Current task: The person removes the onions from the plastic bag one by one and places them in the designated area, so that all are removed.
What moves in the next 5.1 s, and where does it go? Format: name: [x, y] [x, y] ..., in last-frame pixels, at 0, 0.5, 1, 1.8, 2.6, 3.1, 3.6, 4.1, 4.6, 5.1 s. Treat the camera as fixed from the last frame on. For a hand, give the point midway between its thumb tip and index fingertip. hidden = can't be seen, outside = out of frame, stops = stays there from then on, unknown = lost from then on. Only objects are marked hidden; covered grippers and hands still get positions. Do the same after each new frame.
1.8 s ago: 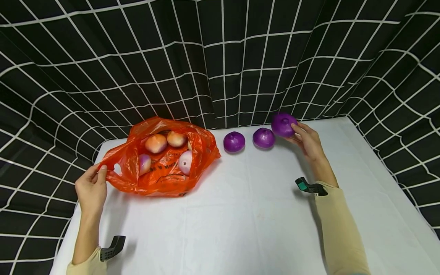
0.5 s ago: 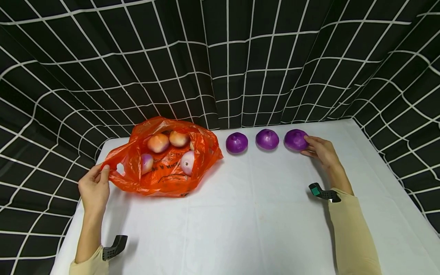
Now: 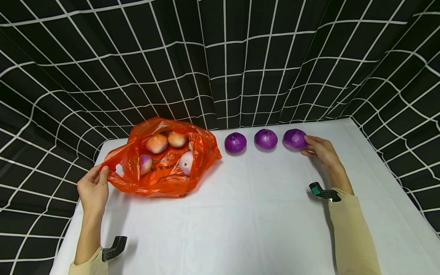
right hand: [310, 137] [315, 138] [325, 127] [280, 114] [203, 151] [180, 167] [187, 165] [189, 163] [186, 165] [181, 162]

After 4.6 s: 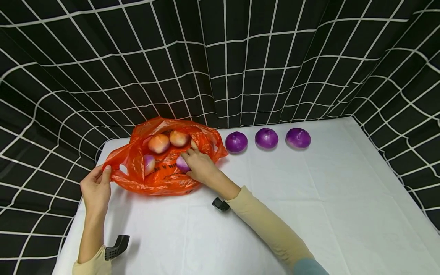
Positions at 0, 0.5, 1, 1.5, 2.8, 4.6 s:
purple onion: [184, 163] [182, 162] [182, 153] [190, 144] [255, 118] [327, 129]
right hand: [187, 164] [182, 161] [184, 150] [196, 138] [264, 115] [342, 128]

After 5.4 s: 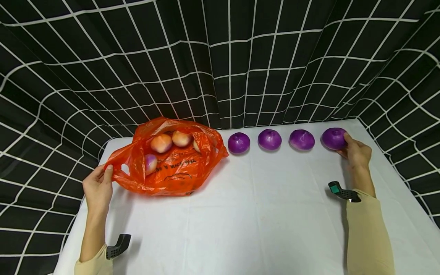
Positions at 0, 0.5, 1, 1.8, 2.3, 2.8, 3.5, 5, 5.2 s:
right hand: [350, 136] [354, 136] [360, 126] [304, 112] [254, 118] [203, 138] [164, 159] [152, 162] [154, 161]

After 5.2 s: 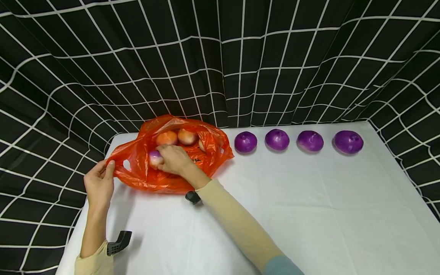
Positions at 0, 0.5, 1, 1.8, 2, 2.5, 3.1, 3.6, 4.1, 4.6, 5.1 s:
cream and purple onion: [156, 159] [160, 150] [166, 144] [190, 130] [198, 130] [221, 135] [241, 147] [244, 172] [244, 178] stops
right hand: [160, 158] [165, 148] [172, 142] [201, 124] [209, 123] [232, 129] [252, 141] [252, 164] [253, 172] [254, 169] [256, 166]

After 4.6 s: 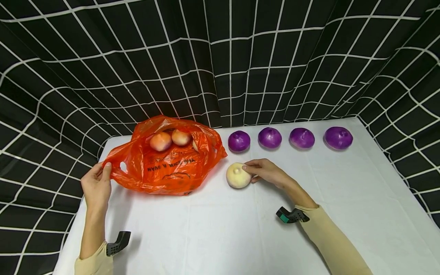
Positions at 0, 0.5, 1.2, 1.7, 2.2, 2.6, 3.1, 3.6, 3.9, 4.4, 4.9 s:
cream and purple onion: [161, 141] [161, 141] [161, 141] [161, 141] [161, 141] [161, 141] [157, 140] [156, 139] [153, 140] [152, 141] [150, 142]
right hand: [248, 168] [250, 164] [235, 144] [189, 147] [171, 145] [168, 141] [169, 135] [166, 136] [165, 137] [160, 138] [157, 140]

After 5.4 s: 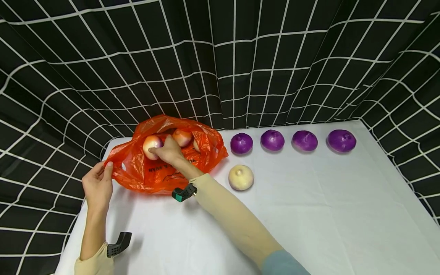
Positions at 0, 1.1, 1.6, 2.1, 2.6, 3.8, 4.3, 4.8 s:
cream and purple onion: [153, 147] [167, 143] [188, 137] [209, 137] [233, 141] [276, 171] [277, 178] [279, 176]
right hand: [161, 143] [175, 140] [197, 134] [218, 133] [245, 138] [291, 167] [290, 172] [295, 170]

